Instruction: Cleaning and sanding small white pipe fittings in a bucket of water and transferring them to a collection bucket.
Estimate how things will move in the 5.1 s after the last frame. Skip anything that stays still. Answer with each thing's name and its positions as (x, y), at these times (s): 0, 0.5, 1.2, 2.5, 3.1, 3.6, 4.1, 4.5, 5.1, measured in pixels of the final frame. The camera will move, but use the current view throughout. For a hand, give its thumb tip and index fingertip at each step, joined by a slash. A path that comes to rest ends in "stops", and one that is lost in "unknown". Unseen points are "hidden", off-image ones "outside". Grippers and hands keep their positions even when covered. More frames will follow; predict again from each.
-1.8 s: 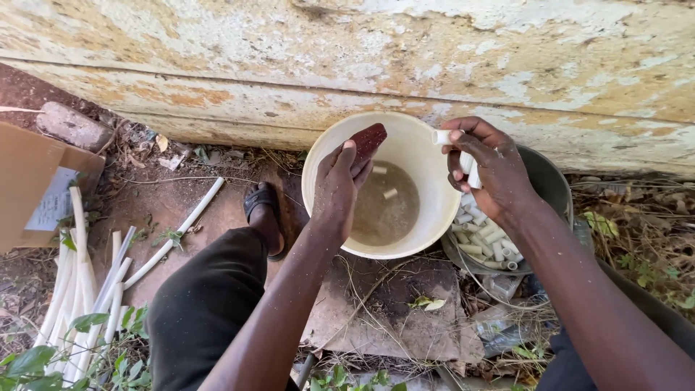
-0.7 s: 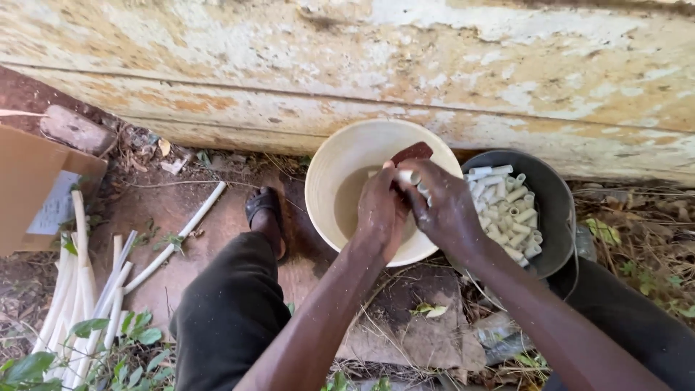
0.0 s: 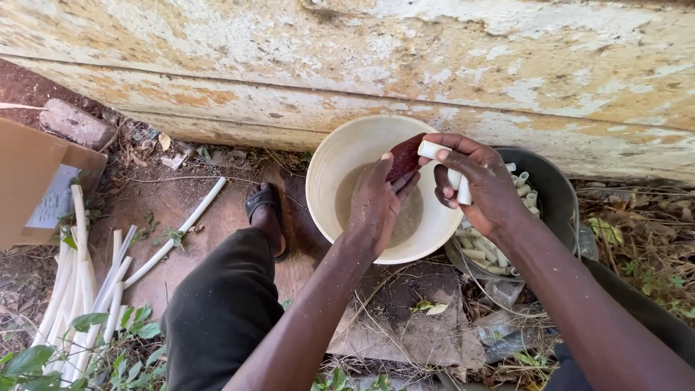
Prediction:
dark red sandpaper: (405, 156) (407, 156) (407, 153) (406, 147) (368, 164) (353, 162) (352, 160) (371, 162) hidden
short white pipe fitting: (433, 151) (428, 154) (426, 159) (409, 167) (389, 188) (391, 202) (393, 215) (498, 192) hidden
short white pipe fitting: (454, 177) (447, 168) (446, 173) hidden hidden hidden hidden hidden (527, 212)
left hand: (385, 153)/(401, 152) (384, 158)/(405, 156) (386, 161)/(404, 152) (382, 163)/(402, 156) (355, 160)/(358, 163) (332, 158)/(342, 167) (336, 154)/(340, 160) (364, 157)/(366, 156) (376, 220)/(377, 212)
right hand: (439, 155)/(426, 140) (424, 159)/(427, 146) (419, 166)/(425, 156) (407, 176)/(412, 168) (392, 193)/(388, 183) (398, 194)/(402, 205) (400, 217)/(395, 207) (491, 194)/(499, 182) (493, 205)/(492, 191)

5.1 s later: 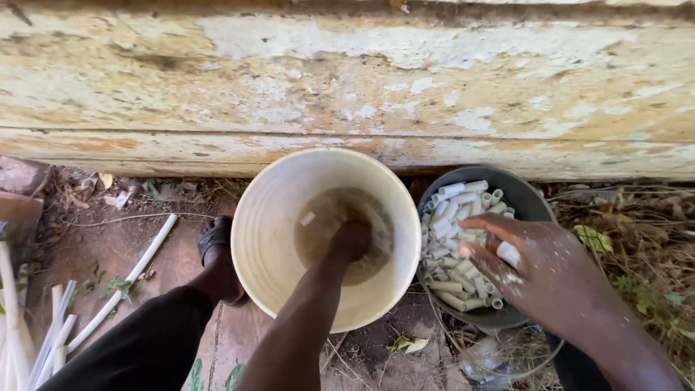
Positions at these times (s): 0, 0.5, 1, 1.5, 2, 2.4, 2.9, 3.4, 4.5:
dark red sandpaper: hidden hidden hidden (366, 248) (344, 236) (350, 208) (337, 201) (365, 213) (378, 230)
short white pipe fitting: (508, 254) (522, 264) (460, 235) (461, 228) (440, 222) (423, 218) (400, 217) (414, 209) hidden
short white pipe fitting: hidden hidden (488, 250) (472, 244) (456, 239) (444, 235) (428, 244) (434, 248) hidden
left hand: (360, 237)/(361, 229) (360, 241)/(358, 241) (351, 253)/(350, 235) (361, 230)/(359, 232) (329, 239)/(335, 231) (356, 217)/(356, 203) (342, 209)/(345, 192) (364, 224)/(369, 208) (370, 224)/(376, 217)
right hand: (467, 249)/(468, 225) (483, 263)/(477, 236) (455, 247)/(450, 223) (444, 229)/(430, 214) (394, 223)/(384, 232) (415, 185)/(398, 187) (397, 232)/(385, 182) (401, 205)/(397, 206) (393, 220)/(394, 218)

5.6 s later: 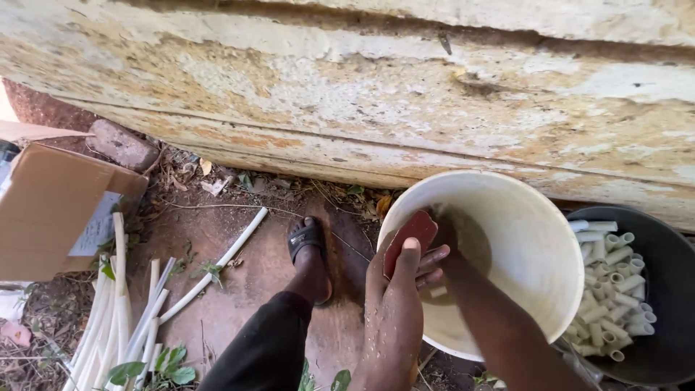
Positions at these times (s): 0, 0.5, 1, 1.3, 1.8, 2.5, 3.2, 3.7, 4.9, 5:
dark red sandpaper: (412, 238) (418, 241) (409, 241) (436, 254) (478, 270) outside outside outside outside (530, 389)
short white pipe fitting: hidden hidden hidden (474, 244) (530, 278) outside outside outside outside outside
short white pipe fitting: hidden hidden hidden (484, 276) (517, 339) outside outside outside outside outside
left hand: (407, 249)/(415, 235) (409, 250)/(420, 240) (400, 249)/(411, 233) (418, 253)/(427, 248) (464, 267)/(460, 255) outside/(514, 378) outside outside/(528, 369) outside/(535, 368) outside/(533, 356)
right hand: (418, 212)/(418, 210) (418, 233)/(421, 235) (436, 234)/(430, 220) (451, 250)/(443, 245) (509, 302)/(523, 267) outside outside outside outside/(564, 388) outside/(545, 387)

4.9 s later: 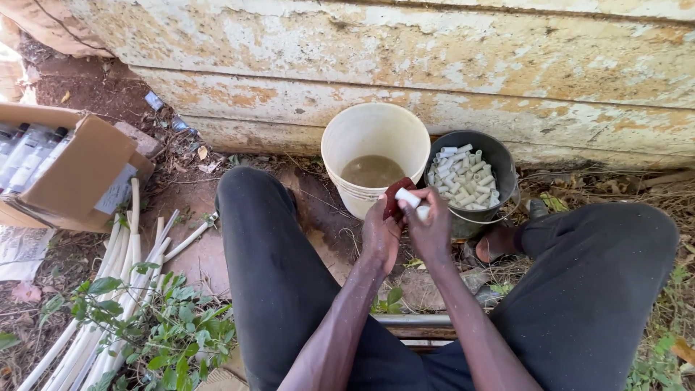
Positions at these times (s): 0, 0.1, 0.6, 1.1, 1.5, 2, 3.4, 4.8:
short white pipe fitting: (407, 198) (400, 205) (399, 203) (401, 199) (391, 207) (404, 200) (404, 192) (433, 181)
short white pipe fitting: (422, 213) (415, 218) (413, 218) (415, 220) (406, 220) (418, 214) hidden (451, 196)
right hand: (402, 201)/(408, 194) (396, 204)/(403, 198) (393, 208)/(398, 204) (410, 197)/(402, 197) (393, 210)/(394, 204) (397, 205)/(402, 199) (407, 196)/(401, 199) (433, 186)/(429, 170)

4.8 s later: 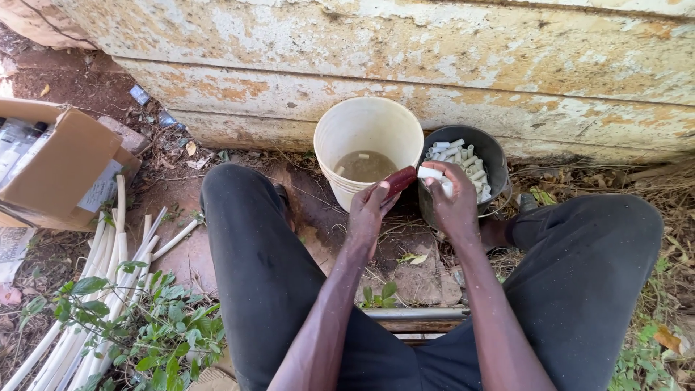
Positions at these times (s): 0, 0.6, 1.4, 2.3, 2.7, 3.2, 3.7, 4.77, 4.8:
short white pipe fitting: (429, 174) (417, 182) (429, 172) (411, 185) (401, 198) (401, 195) (439, 174) (399, 189) (406, 184)
short white pipe fitting: (446, 188) (439, 193) (443, 186) (426, 199) (414, 209) (414, 207) (449, 196) (415, 206) (420, 200)
right hand: (428, 178)/(425, 163) (417, 187)/(415, 174) (422, 176)/(426, 176) (404, 192)/(406, 183) (398, 195)/(397, 191) (396, 197)/(396, 190) (450, 168)/(438, 163) (395, 197)/(399, 187) (398, 194)/(402, 186)

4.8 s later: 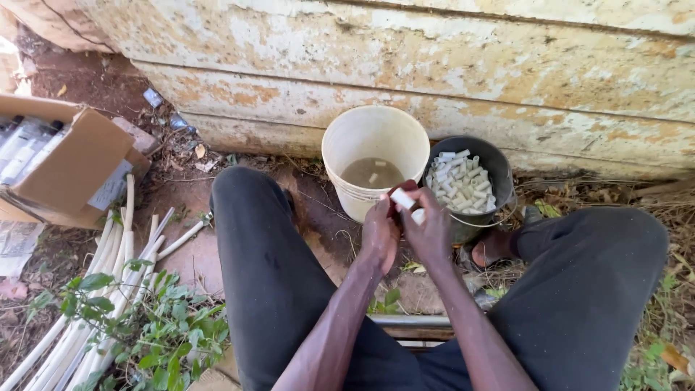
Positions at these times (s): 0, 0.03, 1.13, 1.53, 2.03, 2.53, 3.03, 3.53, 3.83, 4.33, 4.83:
dark red sandpaper: (401, 192) (398, 196) (395, 188) (387, 185) (386, 186) (403, 206) (411, 202) (423, 226) (428, 221) hidden hidden
short white pipe fitting: (403, 199) (410, 194) (406, 198) (414, 196) (393, 208) (398, 229) (385, 203) (394, 204) (390, 199) (397, 193) (394, 193)
short white pipe fitting: (418, 216) (424, 211) (424, 221) (424, 225) (427, 220) (429, 216) (435, 214) (440, 213) (444, 212) (429, 217) (419, 215)
left hand: (381, 194)/(395, 193) (381, 195)/(395, 194) (371, 190)/(392, 190) (373, 190)/(380, 183) (383, 193)/(387, 174) (410, 212)/(411, 196) (384, 187)/(389, 187) (406, 203)/(404, 187) (403, 206)/(403, 195) (392, 192)/(388, 169) (390, 188)/(394, 186)
right hand: (399, 206)/(403, 197) (402, 204)/(406, 196) (416, 197)/(405, 214) (422, 199)/(413, 199) (404, 205)/(401, 213) (407, 214)/(402, 194) (408, 210)/(412, 194) (407, 213)/(406, 209) (418, 202)/(416, 197) (405, 212)/(404, 211) (398, 206)/(399, 205)

